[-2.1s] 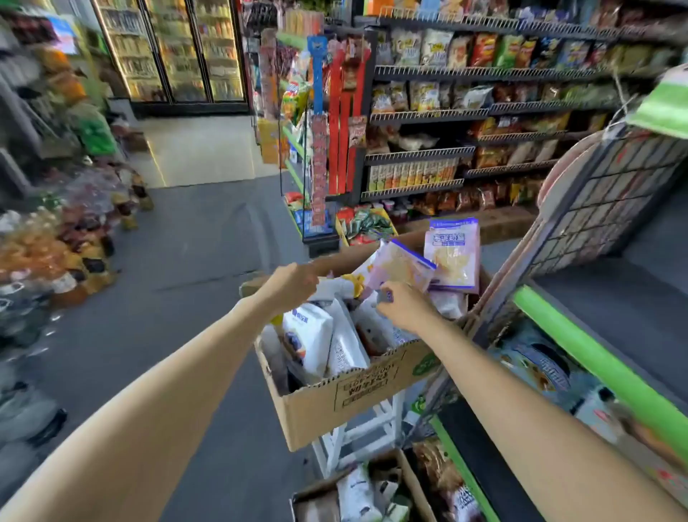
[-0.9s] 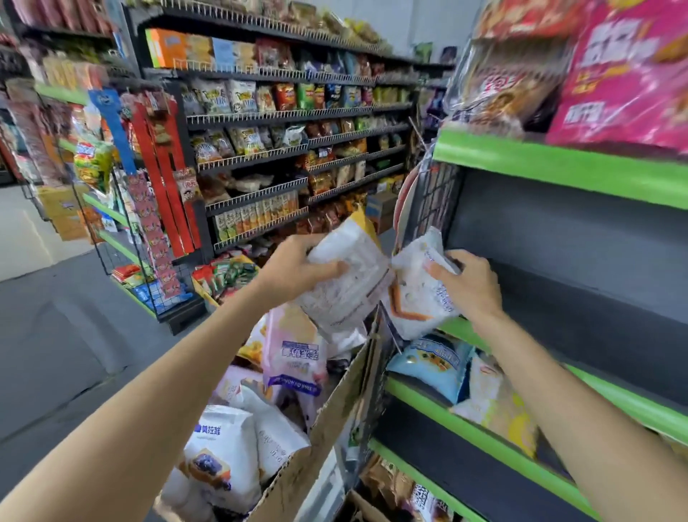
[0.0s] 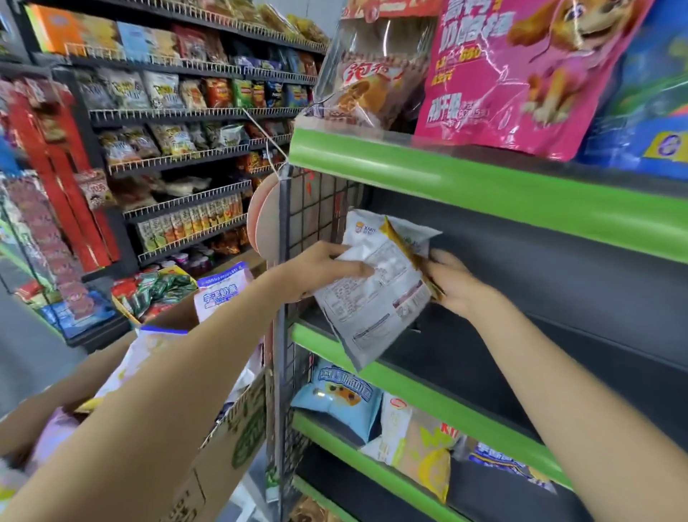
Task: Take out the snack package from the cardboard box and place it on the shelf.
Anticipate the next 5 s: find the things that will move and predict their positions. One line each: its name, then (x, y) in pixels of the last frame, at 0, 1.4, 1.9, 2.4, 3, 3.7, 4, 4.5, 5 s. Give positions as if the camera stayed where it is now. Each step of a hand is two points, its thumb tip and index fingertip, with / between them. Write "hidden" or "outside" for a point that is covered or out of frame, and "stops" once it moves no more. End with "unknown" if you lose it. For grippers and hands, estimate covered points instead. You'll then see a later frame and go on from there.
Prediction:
white sandwich packet with yellow edge: (373, 296) (404, 263) (418, 263) (442, 263) (445, 266) (438, 268) stops
white sandwich packet with navy edge: (387, 231) hidden (377, 222) (380, 231) (386, 237) stops
purple taro cake packet: (145, 355) (145, 355) (145, 355) (145, 355) (145, 355) (145, 355) (145, 355) (158, 389) (167, 365)
left hand: (373, 272)/(371, 271) (394, 273)/(369, 250) (403, 245)/(349, 190) (417, 249)/(409, 253) (400, 248)/(409, 214) (392, 248)/(384, 241) (293, 314)/(292, 321) (136, 392)/(113, 369) (130, 382)/(109, 310)
right hand: (409, 258)/(404, 255) (414, 243)/(408, 239) (432, 284)/(433, 265) (433, 268)/(435, 262) (446, 276)/(455, 265) (422, 265)/(432, 259) (327, 299)/(317, 292) (176, 396)/(196, 379) (153, 376)/(180, 356)

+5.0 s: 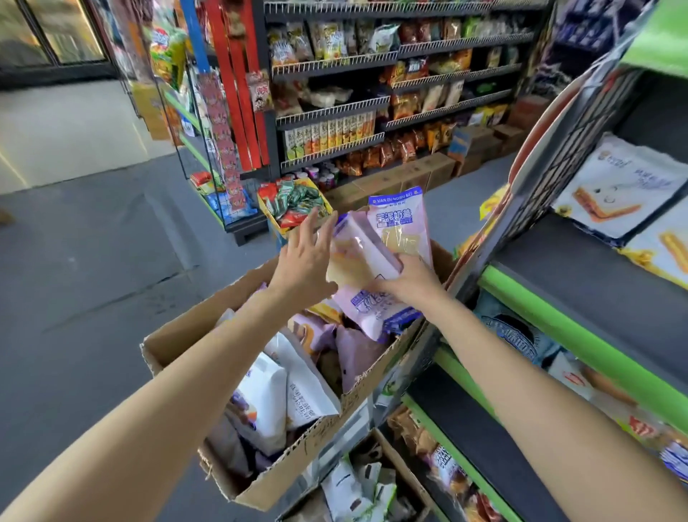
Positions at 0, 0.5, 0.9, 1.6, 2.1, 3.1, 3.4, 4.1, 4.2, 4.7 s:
purple taro cake packet: (365, 274) (544, 263) outside outside outside stops
purple taro cake packet: (400, 226) (400, 226) (400, 226) (400, 226) (400, 226) (392, 235) (385, 228) (518, 263) (585, 277) outside
white sandwich packet with yellow edge: (329, 284) (329, 284) (329, 284) (329, 284) (329, 284) (333, 276) (335, 264) (437, 263) (487, 269) outside
left hand: (336, 281)/(327, 212) (519, 293)/(487, 250) outside outside outside (344, 270)/(301, 253) (342, 260)/(318, 253) (475, 259)/(434, 236) (535, 271)/(488, 239) outside
right hand: (359, 282)/(376, 270) (576, 259)/(590, 272) outside outside outside (394, 244)/(438, 240) (387, 244)/(412, 237) (527, 313)/(566, 283) (612, 328)/(653, 301) outside

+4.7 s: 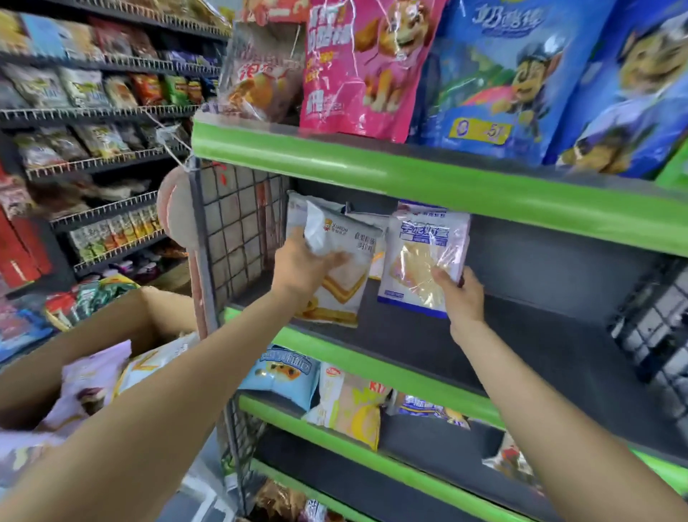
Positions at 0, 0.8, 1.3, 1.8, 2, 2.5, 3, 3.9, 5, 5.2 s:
purple taro cake packet: (424, 258) (425, 270) (430, 270) stops
white sandwich packet with yellow edge: (337, 265) (353, 261) (355, 263) (361, 258) (365, 263) (365, 263) (365, 263) (365, 263) hidden hidden
white sandwich packet with yellow edge: (154, 363) (154, 363) (154, 363) (154, 363) (154, 363) (146, 372) (160, 376) (146, 310) (359, 262) (358, 263)
lilac tiramisu bread packet: (91, 382) (91, 382) (91, 382) (91, 382) (91, 382) (91, 382) (108, 373) (57, 362) (291, 274) (297, 274)
left hand: (350, 248)/(315, 242) (367, 240)/(352, 238) (364, 259)/(332, 237) (339, 255)/(322, 237) (261, 282)/(268, 275) (55, 373)/(66, 370) (93, 362)/(99, 334) (71, 292)/(76, 307) (287, 223)/(288, 233) (294, 222)/(297, 233)
right hand: (432, 269)/(437, 267) (413, 273)/(422, 225) (384, 268)/(386, 228) (364, 269)/(367, 242) (294, 292)/(292, 283) (134, 365)/(160, 345) (158, 361)/(188, 336) (135, 295)/(148, 280) (373, 259)/(378, 212) (364, 262)/(364, 231)

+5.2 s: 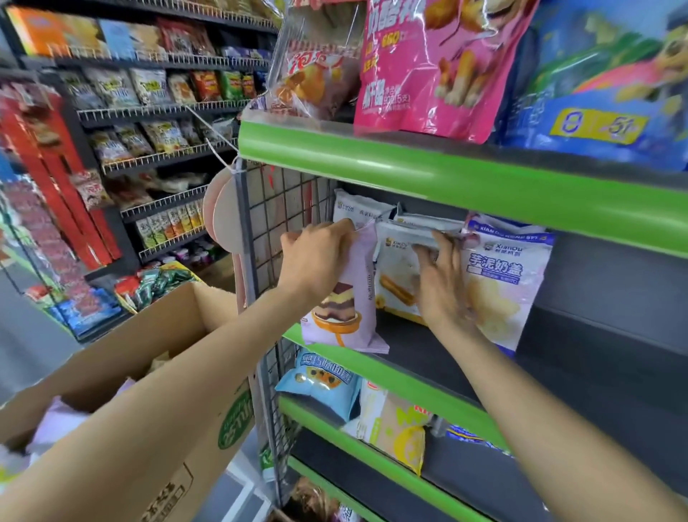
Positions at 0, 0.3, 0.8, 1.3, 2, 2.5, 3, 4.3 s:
lilac tiramisu bread packet: (344, 291) (412, 316) (635, 308) (559, 291) (575, 288) stops
white sandwich packet with navy edge: (175, 394) (175, 394) (175, 394) (175, 394) (175, 394) (156, 392) (165, 382) (303, 292)
lilac tiramisu bread packet: (97, 431) (97, 431) (97, 431) (97, 431) (97, 431) (97, 431) (111, 431) (239, 351)
left hand: (342, 230)/(345, 242) (436, 244)/(431, 252) (528, 320)/(559, 232) (522, 303)/(539, 235) (375, 287)/(375, 279) (77, 399)/(93, 394) (88, 431)/(93, 424) (215, 307)/(227, 302)
right hand: (417, 273)/(418, 238) (404, 317)/(430, 282) (654, 314)/(673, 307) (570, 306)/(595, 303) (421, 307)/(417, 299) (172, 386)/(175, 372) (183, 383)/(189, 381) (321, 312)/(310, 322)

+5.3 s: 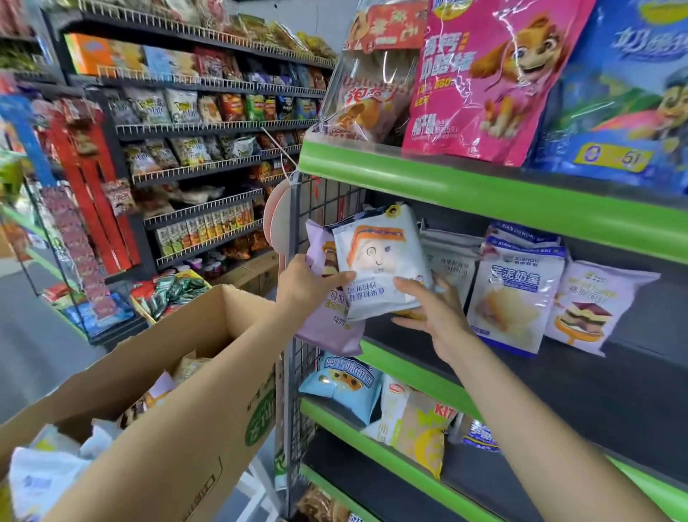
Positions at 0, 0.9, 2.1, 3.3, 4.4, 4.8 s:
white sandwich packet with navy edge: (382, 262) (383, 237) (378, 243) (374, 247) stops
lilac tiramisu bread packet: (326, 301) (353, 306) (342, 280) (605, 341) (618, 323) (599, 325)
left hand: (353, 269)/(310, 264) (357, 307)/(370, 265) (354, 266)/(330, 258) (658, 337)/(631, 281) (541, 287)/(535, 265) (276, 326)/(277, 330)
right hand: (393, 282)/(403, 272) (383, 248)/(381, 218) (385, 233)/(386, 222) (642, 356)/(652, 333) (585, 298)/(591, 275) (313, 345)/(309, 340)

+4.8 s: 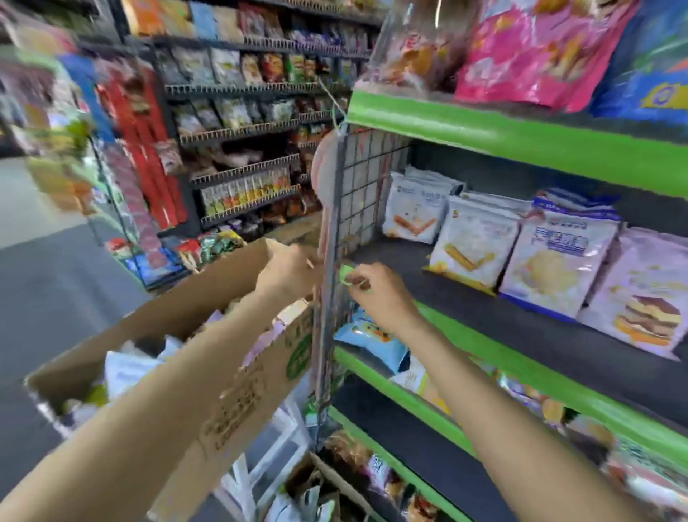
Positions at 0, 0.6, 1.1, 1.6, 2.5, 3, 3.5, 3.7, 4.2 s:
white and blue Molafei blueberry packet: hidden (176, 418) (200, 381) (342, 297) (386, 257) (421, 217) (402, 225) (406, 229) (416, 224)
white sandwich packet with yellow edge: hidden (212, 378) (238, 309) (366, 231) (469, 255) (477, 257) stops
left hand: (318, 269)/(319, 273) (169, 355)/(160, 356) (176, 338)/(158, 344) (315, 232)/(290, 239) (425, 209)/(406, 206) (400, 208)/(404, 169) (398, 228)/(406, 176) (398, 230)/(404, 182) (354, 241)/(355, 238)
right hand: (352, 287)/(347, 284) (184, 379)/(194, 366) (225, 297)/(245, 295) (343, 238)/(347, 230) (480, 238)/(516, 191) (422, 203)/(464, 189) (426, 205)/(432, 164) (429, 205)/(430, 186) (383, 232)/(375, 223)

